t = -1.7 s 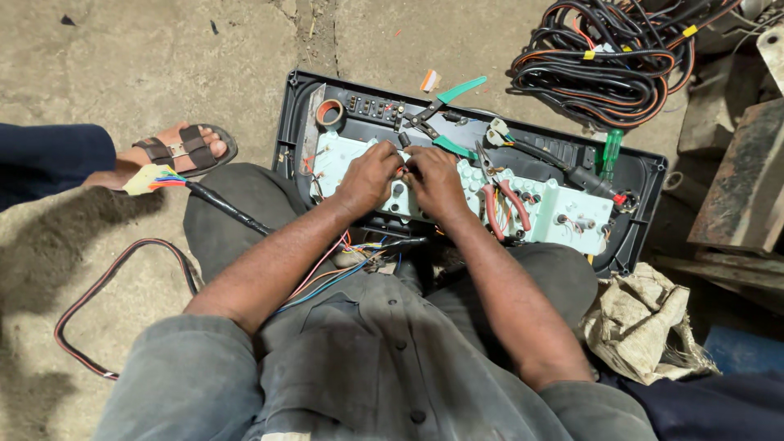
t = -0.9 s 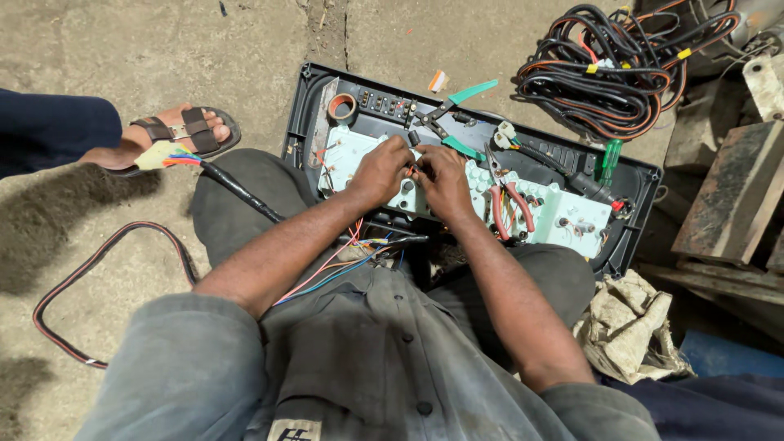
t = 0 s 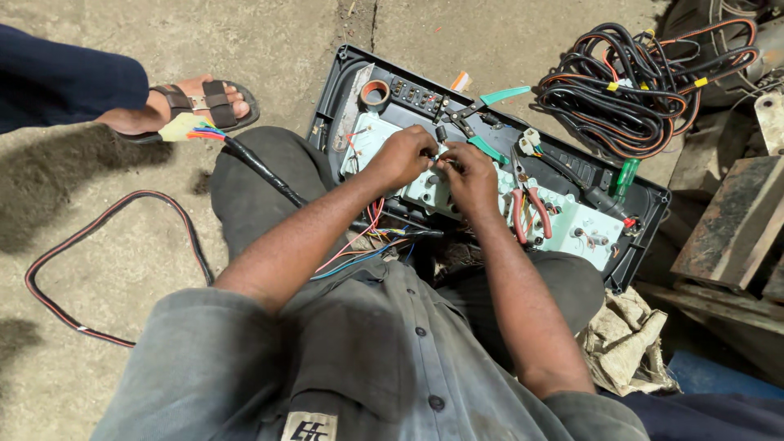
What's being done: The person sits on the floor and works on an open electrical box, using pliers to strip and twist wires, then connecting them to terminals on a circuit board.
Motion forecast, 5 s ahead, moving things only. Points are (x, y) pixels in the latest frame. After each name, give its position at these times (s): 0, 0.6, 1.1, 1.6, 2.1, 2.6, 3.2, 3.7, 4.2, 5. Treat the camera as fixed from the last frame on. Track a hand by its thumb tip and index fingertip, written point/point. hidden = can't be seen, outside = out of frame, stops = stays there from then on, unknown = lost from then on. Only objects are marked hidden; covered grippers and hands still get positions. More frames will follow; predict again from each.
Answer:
red-handled pliers: (524, 196) (524, 196) (524, 196) (521, 196) (545, 195) (467, 188) (457, 173) (454, 172) (469, 173) (483, 179)
short thin circuit board wires: (437, 158) (438, 154) (452, 161) (451, 158) (450, 158) (445, 158) (445, 158) (444, 160) (449, 159) (455, 158)
left hand: (431, 162)/(433, 153) (430, 161)/(434, 152) (449, 168)/(449, 156) (440, 159)/(438, 157) (443, 155)/(446, 154) (442, 154)/(446, 152) (444, 158)/(448, 159) (444, 158)/(449, 160) (445, 157)/(447, 157) (448, 149)/(450, 153)
right hand: (439, 165)/(444, 157) (440, 166)/(445, 151) (458, 165)/(461, 160) (499, 222)/(529, 201) (529, 209)/(524, 207) (464, 211)/(476, 204) (455, 199)/(467, 194) (454, 189)/(469, 190) (474, 198)/(471, 203) (493, 201)/(494, 181)

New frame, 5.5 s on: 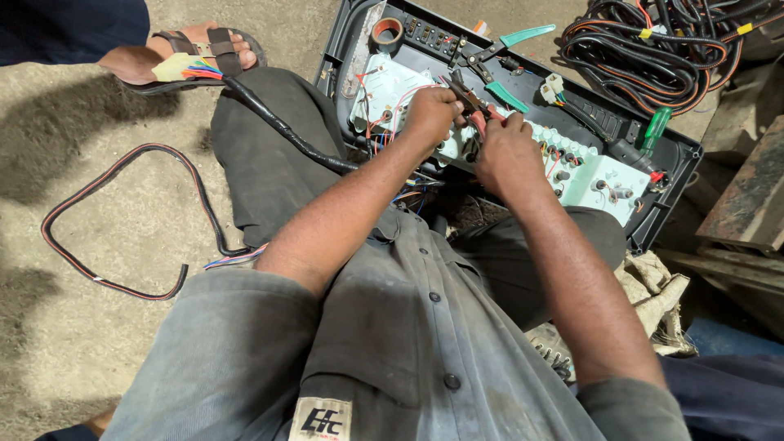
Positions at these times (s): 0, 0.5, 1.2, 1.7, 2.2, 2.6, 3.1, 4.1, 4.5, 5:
red-handled pliers: (477, 113) (475, 111) (476, 124) (474, 118) (591, 138) (550, 126) (545, 123) (478, 121) (470, 110) (470, 106)
short thin circuit board wires: (464, 105) (463, 106) (465, 106) (467, 107) (467, 103) (438, 92) (439, 104) (450, 101) (456, 102) (459, 101)
left hand: (461, 104)/(465, 108) (461, 103)/(466, 105) (461, 103)/(467, 103) (461, 104)/(468, 102) (463, 90)/(460, 90) (431, 86)/(430, 81) (431, 111)/(441, 101) (445, 95)/(453, 94) (451, 99)/(457, 98) (455, 96)/(463, 101)
right hand: (486, 139)/(497, 130) (485, 132)/(495, 131) (500, 143)/(472, 129) (491, 149)/(469, 126) (589, 160)/(589, 150) (549, 145)/(567, 137) (523, 147)/(527, 140) (488, 144)/(494, 131) (477, 134)/(491, 126) (477, 136)/(491, 121)

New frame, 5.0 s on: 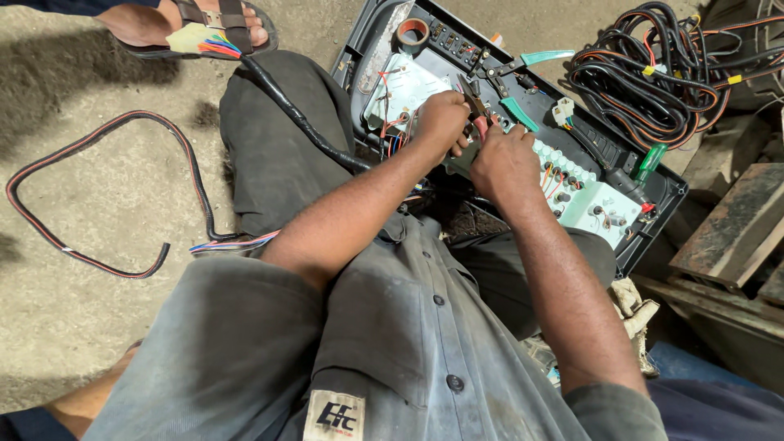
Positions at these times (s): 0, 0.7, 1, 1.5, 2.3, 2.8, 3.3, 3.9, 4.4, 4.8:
red-handled pliers: (481, 119) (487, 117) (498, 113) (479, 129) (708, 177) (519, 170) (502, 137) (491, 122) (485, 119) (483, 118)
left hand: (467, 106)/(474, 112) (470, 97)/(471, 114) (470, 92)/(470, 112) (466, 98)/(467, 110) (474, 94)/(476, 104) (449, 108)/(459, 104) (468, 107)/(462, 103) (466, 102)/(463, 98) (468, 105)/(466, 99) (470, 107)/(470, 106)
right hand: (485, 149)/(499, 136) (489, 139)/(493, 140) (510, 139)/(493, 140) (495, 150)/(477, 125) (669, 191)/(682, 165) (501, 206)/(501, 177) (502, 163)/(509, 150) (499, 152)/(499, 137) (494, 153)/(500, 132) (491, 155)/(501, 132)

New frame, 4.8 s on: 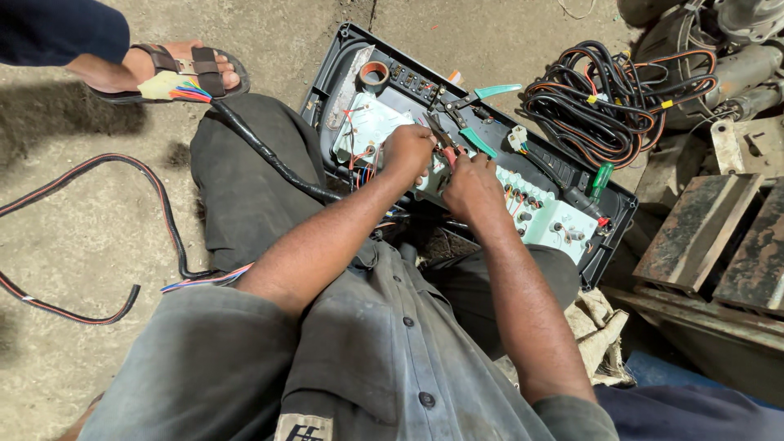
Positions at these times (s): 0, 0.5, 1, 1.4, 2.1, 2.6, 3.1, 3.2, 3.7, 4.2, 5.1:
red-handled pliers: (447, 148) (445, 146) (449, 147) (461, 144) (436, 155) (531, 181) stops
striped cable with multicoloured wire ends: (208, 279) (208, 279) (208, 279) (208, 279) (208, 279) (208, 279) (208, 279) (208, 279) (330, 224) (330, 227) (301, 288)
left hand: (434, 139)/(435, 137) (435, 140)/(439, 140) (435, 137)/(436, 145) (432, 133)/(432, 146) (425, 134)/(427, 145) (411, 140)/(414, 142) (350, 126)/(348, 125) (351, 156)/(339, 152) (331, 210)/(332, 182) (327, 226)/(322, 215) (319, 274)/(322, 259)
right hand: (457, 182)/(464, 161) (455, 168)/(463, 155) (454, 164)/(462, 162) (469, 172)/(457, 170) (452, 178)/(450, 148) (531, 198)/(538, 192) (518, 203)/(530, 194) (516, 203)/(526, 195) (390, 244)/(383, 232) (389, 239)/(386, 221) (424, 242)/(431, 236)

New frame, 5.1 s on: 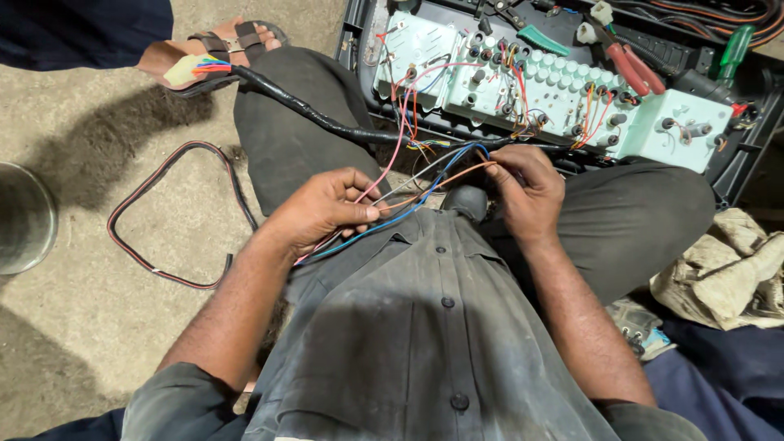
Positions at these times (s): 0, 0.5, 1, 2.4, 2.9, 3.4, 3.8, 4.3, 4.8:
striped cable with multicoloured wire ends: (355, 223) (411, 197) (390, 192) (315, 224) (339, 209) (338, 201) (314, 221) (363, 222) (424, 219)
left hand: (376, 213)/(378, 199) (409, 202)/(406, 182) (372, 180)/(366, 158) (336, 214)/(326, 209) (365, 220)/(352, 204) (348, 197)/(343, 192) (252, 211)/(257, 216) (328, 157)/(317, 153) (444, 94)/(453, 98)
right hand: (489, 165)/(497, 156) (436, 194)/(430, 193) (425, 185)/(409, 183) (456, 166)/(455, 168) (448, 172)/(438, 170) (471, 181)/(455, 185) (521, 168)/(502, 152) (475, 164)/(462, 163) (494, 161)/(484, 148)

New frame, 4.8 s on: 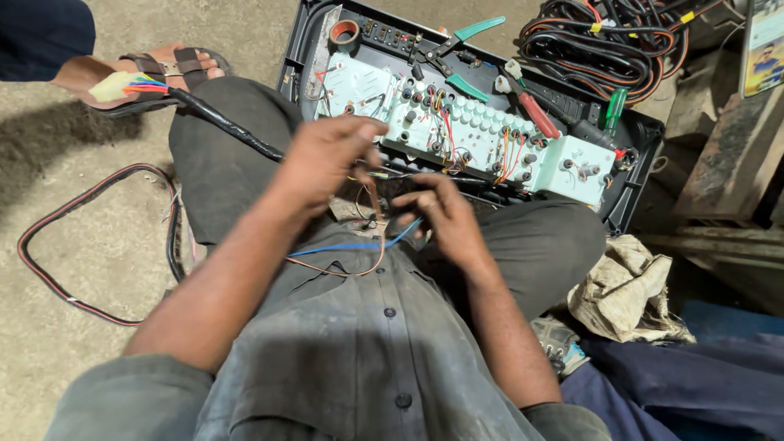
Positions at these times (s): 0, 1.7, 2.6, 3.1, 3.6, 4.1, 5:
red-handled pliers: (530, 105) (530, 105) (528, 100) (565, 109) (423, 176) (410, 176) (402, 198)
striped cable with multicoloured wire ends: (318, 255) (223, 266) (363, 262) (349, 249) (322, 236) (296, 213) (300, 226)
right hand: (425, 193)/(416, 181) (234, 320)/(199, 297) (520, 114)/(539, 108) (552, 113)/(564, 123) (412, 218)/(404, 192) (417, 214)/(414, 178) (416, 230)/(393, 213)

